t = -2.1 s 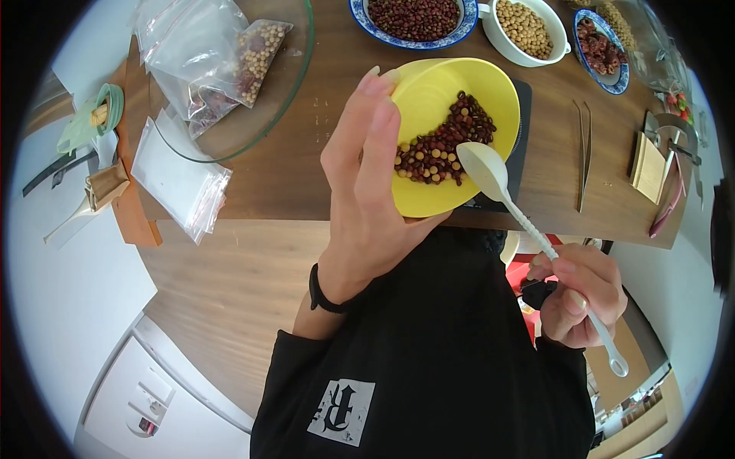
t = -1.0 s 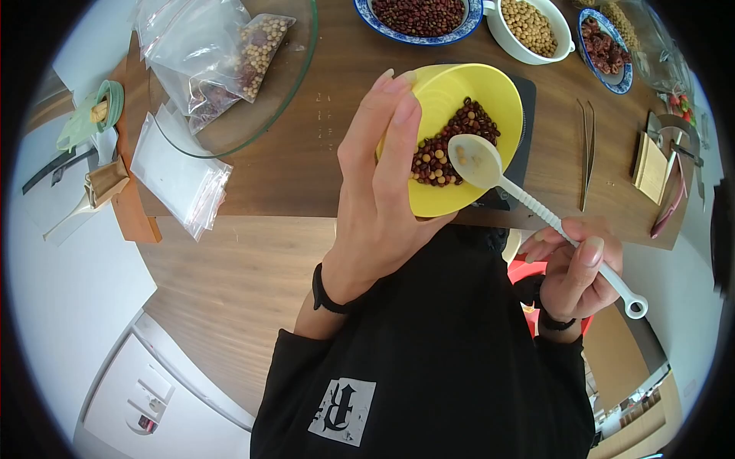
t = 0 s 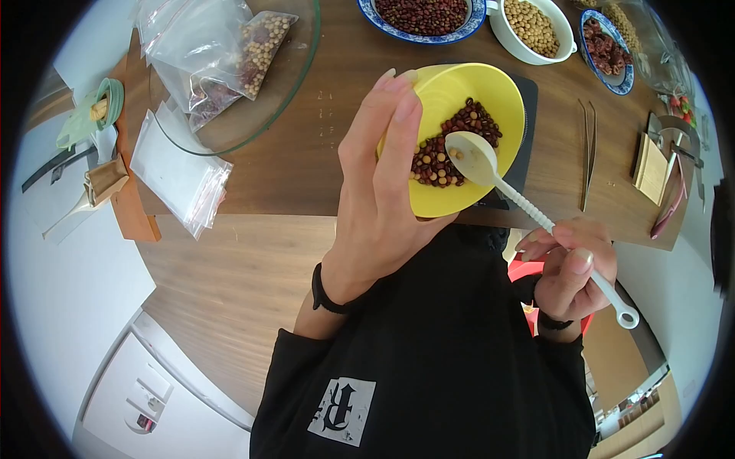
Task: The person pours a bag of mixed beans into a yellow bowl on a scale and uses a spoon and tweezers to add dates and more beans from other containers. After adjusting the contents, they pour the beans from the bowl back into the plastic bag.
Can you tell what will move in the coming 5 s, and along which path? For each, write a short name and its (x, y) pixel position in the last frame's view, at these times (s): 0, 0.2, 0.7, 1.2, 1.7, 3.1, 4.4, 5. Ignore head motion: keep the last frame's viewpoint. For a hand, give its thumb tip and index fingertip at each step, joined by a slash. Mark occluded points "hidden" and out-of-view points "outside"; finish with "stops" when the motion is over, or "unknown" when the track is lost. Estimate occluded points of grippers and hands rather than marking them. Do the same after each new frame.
yellow bowl: (456, 139) (456, 139) (462, 146) (463, 150) (463, 154) (463, 158) (466, 164) (466, 164)
long white plastic spoon: (531, 210) (535, 205) (536, 217) (531, 225) (527, 229) (545, 208) (530, 208) (523, 214)
left hand: (465, 187)/(416, 85) (469, 189)/(417, 84) (468, 197)/(422, 92) (465, 198)/(418, 94) (466, 195)/(431, 95) (471, 207)/(413, 96) (469, 210)/(416, 95) (471, 213)/(419, 95)
right hand: (578, 258)/(558, 235) (595, 257)/(569, 232) (603, 262)/(570, 237) (587, 267)/(564, 247) (588, 265)/(557, 246) (621, 229)/(586, 218) (602, 250)/(568, 228) (595, 247)/(560, 231)

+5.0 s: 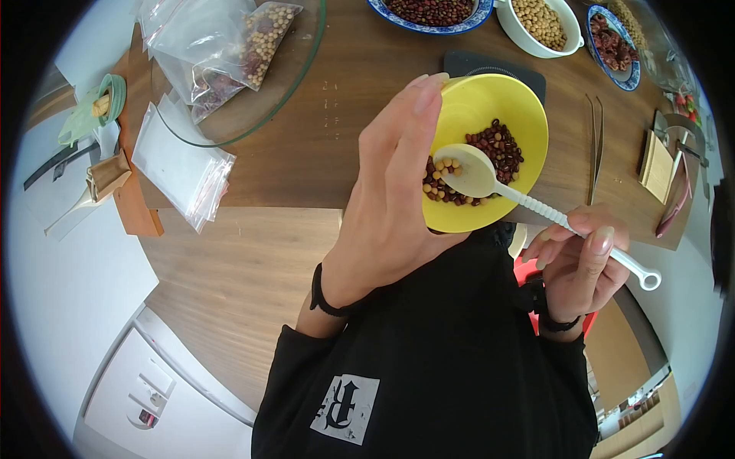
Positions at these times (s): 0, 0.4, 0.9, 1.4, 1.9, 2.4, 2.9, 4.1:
yellow bowl: (478, 151) (478, 153) (475, 152) (470, 143) (466, 138) (467, 137) (467, 138) (475, 141)
long white plastic spoon: (535, 205) (536, 210) (526, 216) (505, 232) (501, 234) (513, 220) (517, 220) (516, 180)
left hand: (481, 205)/(431, 77) (480, 205)/(422, 72) (480, 206)/(422, 75) (481, 200)/(418, 78) (477, 190)/(400, 73) (473, 193)/(380, 74) (475, 192)/(393, 73) (474, 188)/(413, 78)
right hand: (608, 241)/(572, 224) (610, 236)/(574, 219) (592, 251)/(560, 235) (550, 272)/(536, 256) (546, 269)/(524, 256) (578, 257)/(545, 235) (565, 265)/(546, 243) (584, 222)/(551, 200)

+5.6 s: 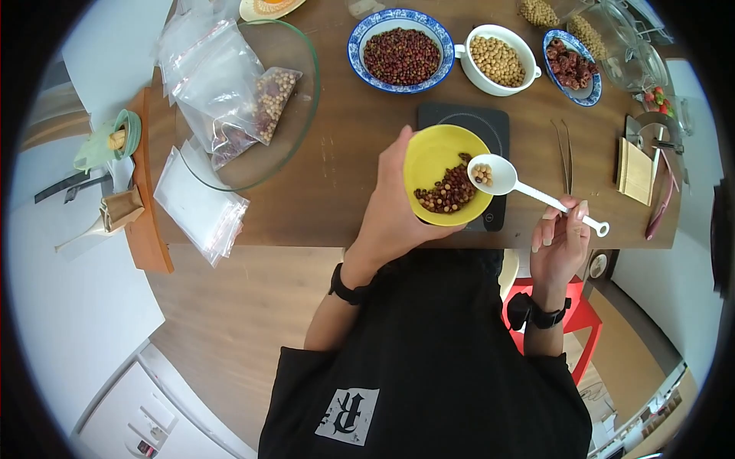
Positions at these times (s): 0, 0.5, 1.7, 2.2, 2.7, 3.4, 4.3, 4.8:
long white plastic spoon: (534, 193) (539, 206) (489, 236) (484, 236) (459, 228) (439, 228) (441, 229) (433, 230)
metal tweezers: (565, 157) (565, 157) (565, 157) (565, 157) (568, 162) (522, 197) stops
left hand: (459, 224)/(400, 129) (454, 225)/(409, 140) (475, 241)/(501, 217) (479, 227)/(495, 213) (465, 230)/(475, 220) (447, 244)/(457, 229) (446, 245)/(457, 228) (440, 245)/(449, 228)
right hand: (584, 210)/(563, 204) (586, 225)/(567, 217) (493, 256)/(497, 240) (493, 267)/(492, 246) (569, 170)/(583, 167) (537, 211)/(534, 194) (531, 217)/(522, 190) (537, 209)/(531, 194)

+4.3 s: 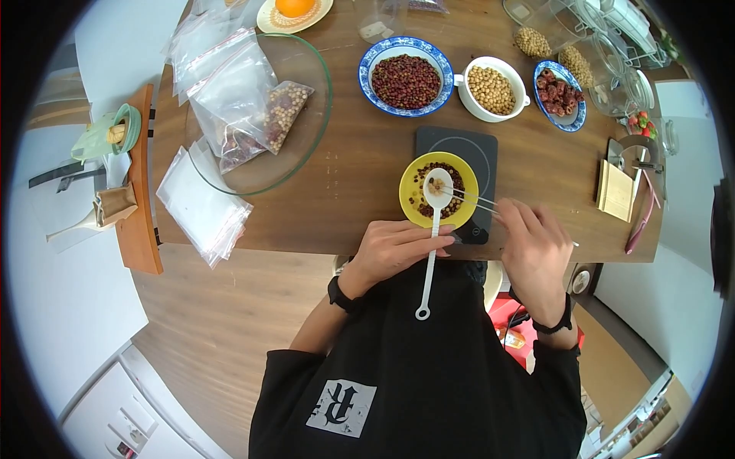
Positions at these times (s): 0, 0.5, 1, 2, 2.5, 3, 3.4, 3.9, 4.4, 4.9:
yellow bowl: (439, 190) (439, 190) (439, 190) (439, 190) (439, 190) (439, 190) (439, 190) (439, 190) (446, 188) (439, 217)
long white plastic spoon: (434, 239) (427, 240) (432, 243) (428, 208) (490, 126) (498, 109) (419, 234) (492, 265) (503, 222) (507, 244)
metal tweezers: (502, 210) (506, 210) (500, 209) (509, 210) (532, 207) (536, 192) (536, 185) stops
left hand: (439, 253)/(449, 238) (433, 254)/(442, 238) (437, 258)/(449, 242) (438, 214)/(449, 196) (490, 127)/(497, 122) (494, 105)/(499, 100) (427, 238)/(438, 231) (453, 283)/(468, 241) (450, 230)/(422, 154) (436, 249)/(410, 171)
right hand: (513, 229)/(506, 206) (519, 222)/(514, 209) (504, 220)/(497, 205) (523, 222)/(524, 212) (541, 217)/(545, 208) (544, 204)/(549, 193) (543, 219)/(556, 199) (483, 306)/(501, 288) (505, 228)/(518, 221) (534, 267)/(522, 242)

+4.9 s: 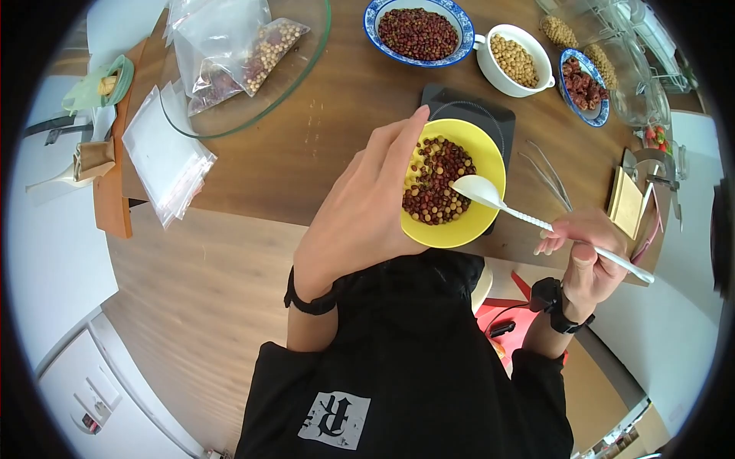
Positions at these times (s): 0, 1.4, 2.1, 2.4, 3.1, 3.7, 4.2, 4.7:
long white plastic spoon: (541, 224) (526, 240) (523, 225) (514, 254) (536, 248) (501, 237) (518, 235) (505, 227)
left hand: (436, 226)/(417, 108) (426, 225)/(427, 117) (446, 229)/(410, 98) (442, 223)/(420, 101) (438, 228)/(418, 96) (443, 225)/(408, 91) stops
right hand: (581, 258)/(558, 227) (543, 269)/(535, 240) (499, 277)/(524, 247) (488, 307)/(508, 276) (537, 281)/(546, 264) (487, 267)/(509, 249) (555, 243)/(533, 233) (549, 232)/(519, 222)

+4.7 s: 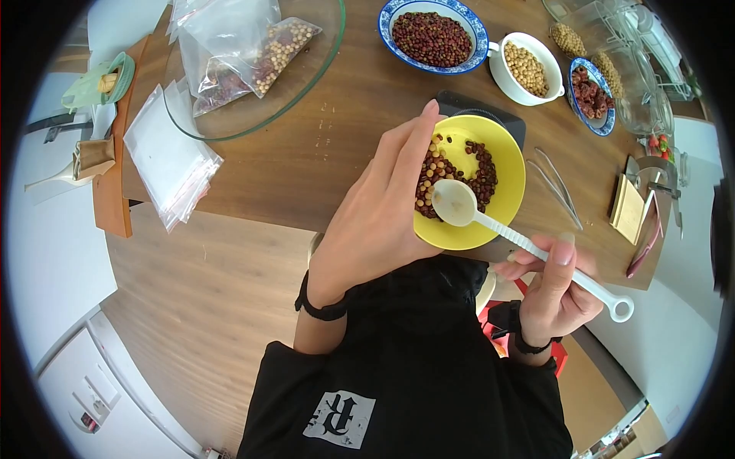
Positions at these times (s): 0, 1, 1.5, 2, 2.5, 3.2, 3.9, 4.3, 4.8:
long white plastic spoon: (523, 242) (516, 238) (510, 235) (536, 231) (533, 239) (528, 225) (543, 224) (542, 221) (531, 214)
right hand: (564, 248)/(535, 237) (563, 245)/(534, 238) (555, 242)/(523, 236) (592, 250)/(563, 239) (586, 257)/(553, 242) (573, 239)/(546, 228) (595, 237)/(561, 226) (588, 235)/(558, 224) (575, 228)/(552, 218)

